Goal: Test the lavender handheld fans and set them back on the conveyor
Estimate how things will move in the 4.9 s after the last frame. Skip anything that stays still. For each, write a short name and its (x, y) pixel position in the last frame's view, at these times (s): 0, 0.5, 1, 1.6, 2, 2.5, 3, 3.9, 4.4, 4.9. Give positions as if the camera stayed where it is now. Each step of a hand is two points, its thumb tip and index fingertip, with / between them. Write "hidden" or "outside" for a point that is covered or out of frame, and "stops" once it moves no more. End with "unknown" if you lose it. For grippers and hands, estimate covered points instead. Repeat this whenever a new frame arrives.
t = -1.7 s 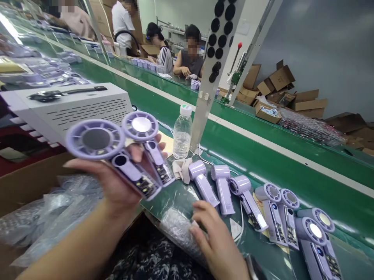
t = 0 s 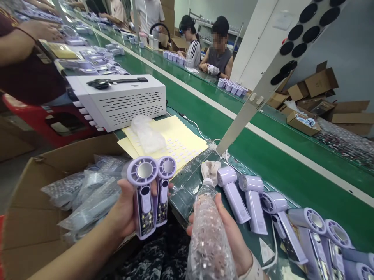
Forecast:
lavender handheld fan: (144, 193) (120, 180) (152, 168) (201, 184) (205, 186) (210, 189) (210, 192) (206, 192) (207, 193) (204, 189)
lavender handheld fan: (164, 187) (147, 171) (171, 166) (220, 172) (226, 169) (233, 164) (234, 168) (230, 171) (228, 183) (223, 182)
clear plastic bottle: (209, 236) (214, 122) (217, 131) stops
small beige cloth: (210, 170) (210, 170) (203, 170) (224, 237) (222, 236) (221, 251) (219, 250) (214, 248) (218, 227) (205, 242)
left hand: (122, 181)/(156, 196) (85, 169)/(138, 185) (130, 153)/(167, 175) (181, 166)/(214, 193) unknown
right hand: (216, 190)/(201, 214) (201, 118)/(222, 110) (213, 171)/(210, 172) (222, 198)/(220, 204) (220, 210)/(227, 201) (216, 224)/(226, 208) (210, 231)/(222, 205) (208, 222)/(218, 200) (221, 214)/(226, 223) (217, 227)/(204, 220)

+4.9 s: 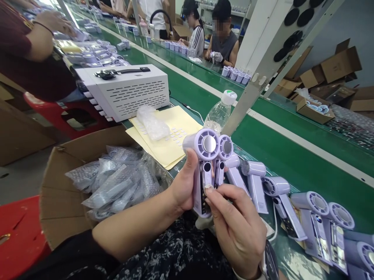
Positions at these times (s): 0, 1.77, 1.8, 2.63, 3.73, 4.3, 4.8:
lavender handheld fan: (204, 166) (217, 164) (217, 164) (294, 210) (278, 204) (278, 207) (304, 225)
lavender handheld fan: (222, 159) (259, 183) (272, 189) (344, 247) (334, 243) (339, 247) (354, 259)
small beige cloth: (206, 214) hidden hidden (216, 159) stops
right hand: (216, 199)/(203, 191) (240, 207)/(237, 177) (248, 208)/(245, 182) (329, 260)/(308, 236) (321, 244)/(293, 228) (344, 245)/(303, 235) (356, 250)/(324, 236)

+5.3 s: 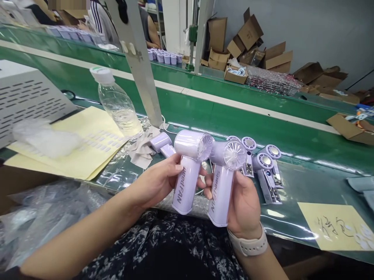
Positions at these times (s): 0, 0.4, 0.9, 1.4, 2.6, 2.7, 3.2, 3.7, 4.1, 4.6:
lavender handheld fan: (189, 169) (194, 172) (181, 209) (121, 179) (258, 181) (298, 170) (329, 186) (329, 186) (329, 186) hidden
lavender handheld fan: (225, 179) (226, 180) (228, 214) (308, 224) (240, 172) (270, 178) outside outside hidden hidden
lavender handheld fan: (266, 176) (266, 176) (266, 176) (266, 176) (266, 176) (266, 176) (266, 176) (277, 171) (137, 161) (108, 142)
lavender handheld fan: (274, 163) (274, 163) (274, 163) (274, 163) (274, 163) (274, 163) (274, 163) (293, 156) (156, 147) (129, 133)
white charging cable: hidden hidden hidden (206, 182) (206, 182) (206, 182) (206, 182) (206, 182) (206, 182) (210, 188)
left hand: (189, 166)/(200, 163) (195, 172)/(197, 159) (190, 205)/(197, 189) (154, 127)/(151, 113) (249, 210)/(257, 150) unknown
right hand: (235, 167)/(217, 171) (234, 167)/(225, 159) (220, 209)/(228, 185) (274, 210)/(276, 176) (233, 201)/(243, 154) (278, 177)/(302, 156) (280, 177)/(281, 173) (267, 175)/(271, 169) (162, 181)/(162, 156) (171, 195)/(163, 196)

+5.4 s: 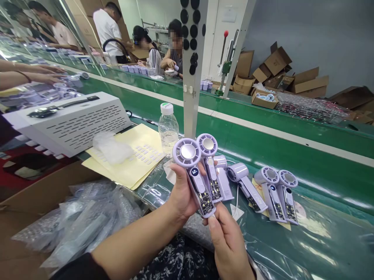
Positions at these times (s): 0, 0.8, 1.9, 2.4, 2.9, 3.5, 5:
lavender handheld fan: (194, 173) (160, 165) (141, 200) (89, 176) (197, 193) (243, 202) (242, 204)
lavender handheld fan: (210, 163) (179, 154) (143, 204) hidden hidden hidden hidden
small beige cloth: (171, 171) hidden (182, 179) (180, 177) stops
white charging cable: (236, 210) (243, 219) (225, 229) (225, 229) (225, 229) hidden hidden
left hand: (172, 159)/(201, 174) (139, 161)/(173, 167) (160, 178)/(173, 214) (142, 208)/(172, 193) (211, 215)/(215, 194) (235, 218)/(232, 198) (232, 208)/(231, 197)
right hand: (210, 214)/(201, 219) (205, 213)/(202, 224) (162, 172)/(164, 180) (183, 177)/(185, 162) unknown

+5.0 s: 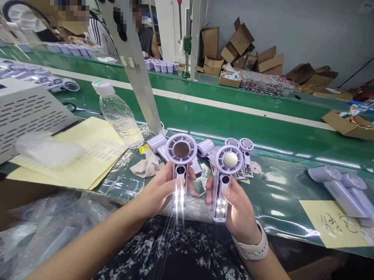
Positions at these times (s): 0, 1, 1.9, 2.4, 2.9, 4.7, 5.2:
lavender handheld fan: (181, 169) (195, 177) (189, 179) (194, 176) (191, 174) (181, 170) (273, 164)
lavender handheld fan: (225, 179) (221, 186) (222, 187) (235, 186) (254, 224) (282, 237) (289, 207)
left hand: (188, 178)/(190, 170) (197, 183)/(201, 166) (199, 189)/(201, 180) (193, 172)/(201, 168) (191, 172)/(196, 165) (187, 147)/(173, 129) (188, 187)/(199, 165)
right hand: (221, 184)/(215, 183) (231, 176)/(216, 177) (233, 178)/(218, 182) (247, 178)/(230, 176) (228, 204)/(244, 184) (290, 271)/(260, 192) (286, 199)/(282, 177)

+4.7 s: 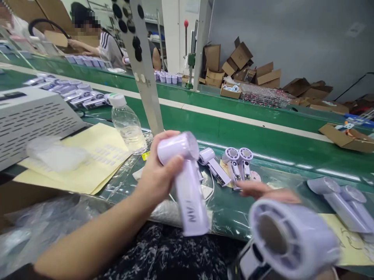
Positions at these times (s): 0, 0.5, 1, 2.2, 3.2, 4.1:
lavender handheld fan: (186, 177) (273, 174) hidden (291, 192) stops
lavender handheld fan: (280, 245) (289, 218) (250, 189) (197, 181) (211, 193) (184, 199)
left hand: (193, 156)/(179, 139) (191, 194)/(202, 173) (116, 166)/(118, 171) (90, 152)/(80, 153) (171, 186)/(166, 195) (170, 191)/(179, 182)
right hand: (289, 278)/(260, 201) (286, 210)/(282, 187) (251, 178)/(238, 174) (198, 184)/(204, 161) (209, 199)/(219, 172) (191, 215)/(185, 188)

